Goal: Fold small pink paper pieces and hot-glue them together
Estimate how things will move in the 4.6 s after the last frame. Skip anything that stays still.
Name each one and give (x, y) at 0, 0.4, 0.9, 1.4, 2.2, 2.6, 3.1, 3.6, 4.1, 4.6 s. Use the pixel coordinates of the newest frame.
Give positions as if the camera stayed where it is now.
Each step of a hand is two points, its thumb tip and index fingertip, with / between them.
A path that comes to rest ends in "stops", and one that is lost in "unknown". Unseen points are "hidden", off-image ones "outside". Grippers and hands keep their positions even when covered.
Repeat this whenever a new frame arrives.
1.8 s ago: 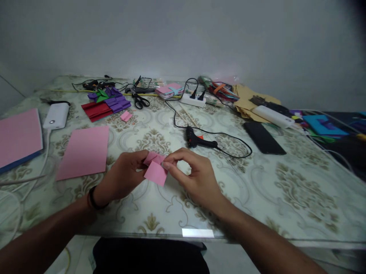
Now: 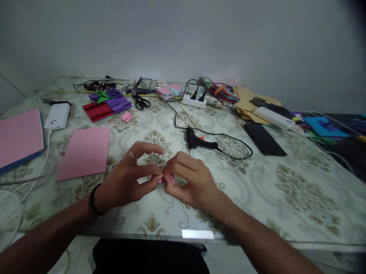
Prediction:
folded pink paper piece: (164, 178) (158, 171) (161, 173) (163, 178) (166, 176) (159, 178) (159, 171) (161, 171) (162, 174) (162, 170)
left hand: (157, 171)/(161, 178) (147, 163)/(151, 172) (154, 167)/(157, 171) (154, 173)/(158, 177) (156, 170)/(161, 175) (153, 171)/(154, 177) (151, 164)/(153, 168) (159, 171)/(161, 173) (154, 175)/(157, 182) (154, 170)/(156, 176)
right hand: (166, 174)/(166, 181) (176, 168)/(175, 174) (165, 172)/(165, 176) (164, 175)/(162, 182) (167, 173)/(166, 180) (169, 177)/(169, 181) (161, 176)/(161, 166) (164, 172)/(164, 173) (166, 179)/(168, 184) (167, 179)/(166, 176)

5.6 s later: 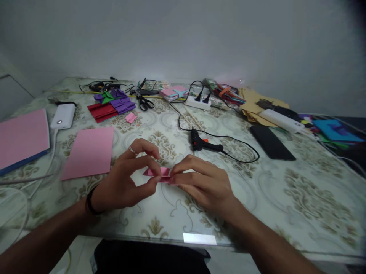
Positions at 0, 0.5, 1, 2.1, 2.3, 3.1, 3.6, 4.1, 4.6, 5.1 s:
folded pink paper piece: (164, 174) (164, 179) (166, 176) (169, 179) (168, 183) (166, 171) (166, 169) (165, 163) (164, 164) (164, 166)
left hand: (155, 173)/(158, 178) (157, 178)/(161, 183) (154, 174)/(158, 181) (167, 180)/(167, 181) (166, 181)/(167, 186) (163, 168)/(161, 176) (164, 171)/(169, 159) (163, 167)/(167, 155) (163, 168)/(168, 157) (158, 164)/(163, 156)
right hand: (175, 182)/(169, 186) (166, 185)/(165, 186) (169, 183)/(171, 185) (173, 179)/(173, 184) (172, 181)/(175, 186) (169, 174)/(169, 160) (172, 165)/(168, 160) (166, 177)/(166, 156) (168, 165)/(166, 165) (168, 167)/(166, 167)

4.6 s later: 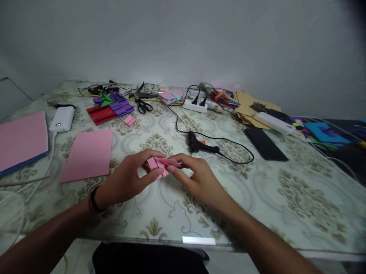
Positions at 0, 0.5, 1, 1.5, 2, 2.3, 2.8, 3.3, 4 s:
folded pink paper piece: (162, 165) (162, 168) (168, 173) (167, 168) (164, 162) (162, 169) (162, 171) (160, 168) (159, 172)
left hand: (162, 169)/(166, 158) (157, 165)/(162, 157) (164, 181)/(171, 167) (160, 173)/(167, 161) (153, 165)/(158, 151) (159, 175)/(159, 159) (158, 170)/(157, 155) (157, 164)/(157, 160) (157, 167)/(164, 162)
right hand: (167, 167)/(165, 166) (166, 168)/(164, 169) (168, 165)/(177, 178) (170, 162)/(171, 164) (167, 168)/(169, 157) (168, 167)/(167, 158) (170, 163)/(169, 158) (171, 168)/(167, 158) (169, 167)/(166, 165)

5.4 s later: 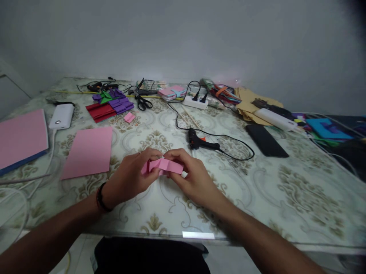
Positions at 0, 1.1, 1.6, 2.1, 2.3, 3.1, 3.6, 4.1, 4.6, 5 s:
folded pink paper piece: (163, 166) (167, 168) (158, 162) (159, 163) (158, 165) (159, 157) (155, 142) (165, 59) (164, 62) (176, 52)
left hand: (156, 168)/(162, 158) (158, 171)/(168, 157) (149, 158)/(151, 150) (153, 161)/(155, 154) (156, 163)/(160, 156) (154, 159)/(153, 153) (150, 145)/(145, 134) (142, 57)/(133, 22) (139, 85)/outside (147, 67)/outside
right hand: (169, 170)/(164, 161) (166, 167)/(164, 164) (170, 168)/(164, 167) (162, 169)/(159, 168) (163, 168)/(159, 167) (165, 164)/(163, 163) (152, 147)/(169, 112) (162, 48)/(173, 27) (155, 41)/(173, 24) (162, 24)/(177, 12)

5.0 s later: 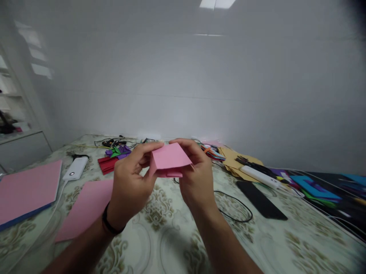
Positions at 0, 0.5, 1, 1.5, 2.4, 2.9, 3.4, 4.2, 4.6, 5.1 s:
folded pink paper piece: (170, 159) (155, 158) (149, 158) (161, 161) (170, 163) (171, 172) (165, 168) (164, 167) (163, 166) (162, 175)
left hand: (157, 160)/(164, 146) (149, 153)/(151, 144) (145, 149)/(144, 142) (154, 155)/(154, 147) (153, 147)/(160, 149) (167, 159)/(168, 158) (161, 154)/(160, 161) (163, 157)/(162, 164) (162, 156)/(161, 160) (158, 158)/(156, 168)
right hand: (164, 151)/(170, 145) (151, 161)/(155, 154) (149, 165)/(152, 157) (161, 157)/(162, 143) (172, 156)/(161, 145) (164, 156)/(162, 154) (169, 154)/(161, 151) (166, 154)/(167, 156) (165, 152)/(166, 155) (162, 159)/(163, 158)

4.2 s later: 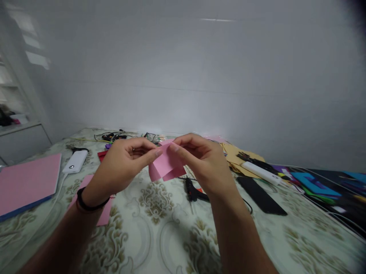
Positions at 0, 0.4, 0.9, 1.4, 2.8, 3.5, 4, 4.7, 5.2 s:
folded pink paper piece: (166, 161) (165, 160) (163, 169) (161, 172) (160, 232) (158, 243) (150, 233) (161, 241) (159, 230)
left hand: (165, 150)/(164, 157) (164, 149)/(163, 154) (159, 151)/(157, 162) (162, 150)/(161, 160) (157, 224)/(156, 229) (157, 229)/(155, 241) (151, 215)/(144, 230) (158, 223)/(157, 236) (156, 212)/(149, 229)
right hand: (168, 147)/(170, 149) (168, 145)/(168, 148) (164, 152)/(164, 152) (164, 153)/(162, 157) (164, 216)/(164, 227) (161, 225)/(165, 242) (163, 226)/(165, 239) (166, 224)/(166, 224) (178, 219)/(179, 219)

